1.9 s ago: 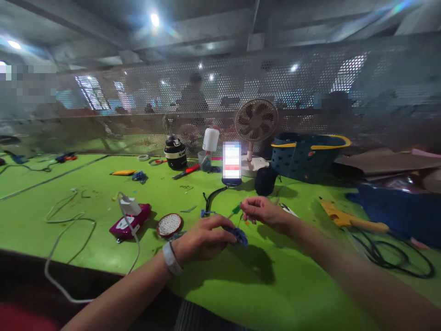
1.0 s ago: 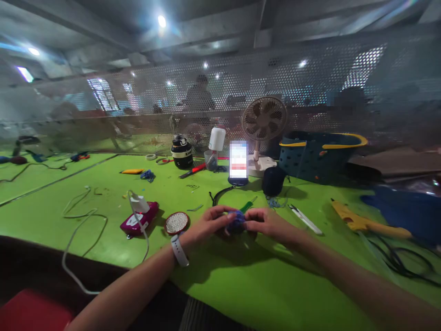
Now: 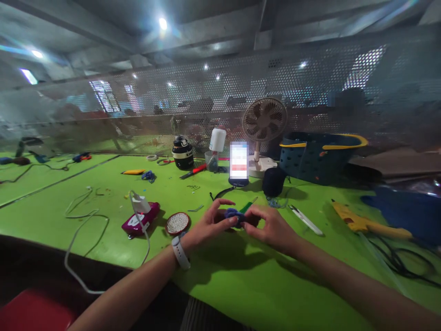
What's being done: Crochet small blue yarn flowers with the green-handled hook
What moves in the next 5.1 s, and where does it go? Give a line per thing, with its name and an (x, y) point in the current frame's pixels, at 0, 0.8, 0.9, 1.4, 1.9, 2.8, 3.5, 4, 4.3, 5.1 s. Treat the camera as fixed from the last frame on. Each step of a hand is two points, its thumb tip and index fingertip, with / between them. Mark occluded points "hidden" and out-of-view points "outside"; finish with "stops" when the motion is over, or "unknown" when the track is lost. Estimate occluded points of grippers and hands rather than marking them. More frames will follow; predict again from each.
blue crocheted yarn flower: (234, 217) (236, 215) (236, 213) (231, 206) (229, 204) (232, 211) (232, 210) (233, 212) (238, 218) (237, 216)
left hand: (235, 217)/(234, 206) (235, 224)/(236, 210) (235, 222)/(235, 208) (233, 217)/(228, 202) (231, 215)/(225, 201) (233, 223)/(228, 206) (234, 222)/(229, 205) (237, 223)/(236, 207) (241, 229)/(238, 209) (246, 226)/(240, 209)
right hand: (243, 225)/(244, 227) (250, 218)/(244, 215) (252, 215)/(242, 208) (243, 218)/(239, 217) (244, 217)/(238, 217) (242, 216)/(244, 225) (242, 213)/(245, 211) (240, 217)/(242, 212) (234, 219)/(237, 216) (238, 215)/(240, 213)

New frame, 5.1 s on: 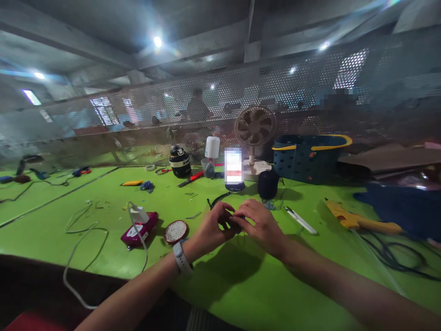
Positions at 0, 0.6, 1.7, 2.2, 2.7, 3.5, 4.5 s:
blue crocheted yarn flower: (232, 221) (236, 219) (196, 191) (191, 192) (217, 206) (242, 220) (241, 219)
left hand: (241, 229)/(234, 214) (233, 227)/(237, 213) (194, 199)/(199, 187) (188, 199)/(193, 187) (207, 210)/(214, 209) (245, 218)/(245, 217) (228, 201)/(241, 214)
right hand: (232, 219)/(234, 217) (251, 187)/(252, 194) unknown

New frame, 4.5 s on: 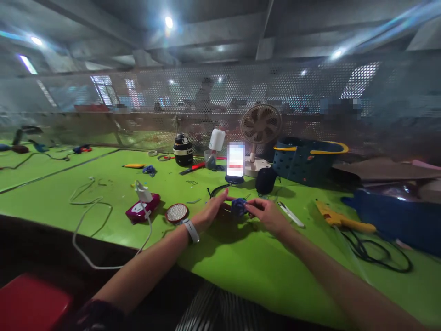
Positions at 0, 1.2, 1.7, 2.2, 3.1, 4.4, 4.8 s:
blue crocheted yarn flower: (238, 207) (240, 210) (235, 204) (231, 202) (239, 214) (236, 206) (236, 206)
left hand: (229, 190)/(239, 203) (241, 209)/(239, 202) (238, 207)/(237, 201) (234, 206)/(233, 203) (231, 208)/(233, 213) (235, 209)/(232, 202) (234, 208)/(232, 201)
right hand: (242, 206)/(244, 209) (245, 200)/(247, 210) (239, 206)/(244, 215) (244, 200)/(245, 212) (247, 192)/(248, 204) (245, 208)/(242, 217) (244, 213)/(243, 221)

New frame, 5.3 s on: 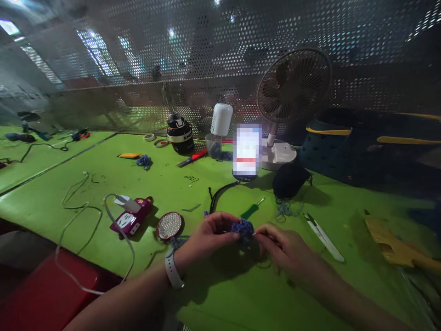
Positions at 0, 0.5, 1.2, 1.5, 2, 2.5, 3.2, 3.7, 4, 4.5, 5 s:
blue crocheted yarn flower: (243, 231) (242, 228) (242, 228) (244, 231) (240, 224) (229, 218) (235, 228) (237, 239) (237, 229) (237, 229) (233, 234)
left hand: (240, 237)/(240, 223) (239, 235)/(237, 221) (239, 234)/(235, 220) (242, 238)/(237, 223) (240, 229)/(239, 216) (233, 219)/(232, 208) (239, 231)/(233, 218) (244, 244)/(243, 241) (234, 228)/(236, 218) (236, 228)/(234, 216) (243, 243)/(239, 238)
right hand: (255, 235)/(254, 246) (257, 237)/(257, 247) (254, 232)/(256, 246) (253, 227)/(252, 224) (245, 224)/(242, 221) (243, 239)/(244, 233) (256, 234)/(269, 251) (233, 226)/(241, 231) (249, 241)/(254, 250) (242, 249)/(244, 260) (236, 238)/(240, 250)

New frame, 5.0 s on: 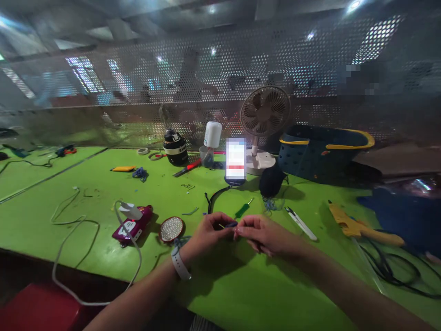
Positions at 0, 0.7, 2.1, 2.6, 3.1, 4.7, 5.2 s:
blue crocheted yarn flower: (231, 226) (233, 226) (229, 220) (232, 226) (235, 235) (248, 236) (245, 235)
left hand: (240, 232)/(236, 229) (235, 223)/(234, 217) (231, 221)/(232, 216) (235, 229)/(236, 222) (241, 234)/(241, 224) (238, 231)/(230, 236) (238, 222)/(229, 230)
right hand: (234, 227)/(238, 237) (231, 237)/(234, 243) (337, 90)/(329, 120) unknown

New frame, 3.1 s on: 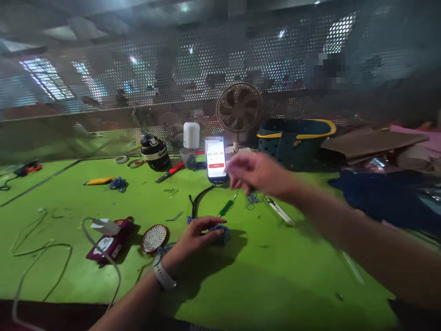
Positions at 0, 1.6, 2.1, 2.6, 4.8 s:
blue crocheted yarn flower: (220, 234) (233, 232) (229, 232) (229, 232) (226, 238)
white thread snips: (280, 211) (280, 211) (278, 209) hidden (271, 219)
left hand: (224, 231)/(225, 222) (221, 229)/(214, 235) (221, 220)/(214, 229) (221, 220)/(217, 228) (198, 204)/(192, 193)

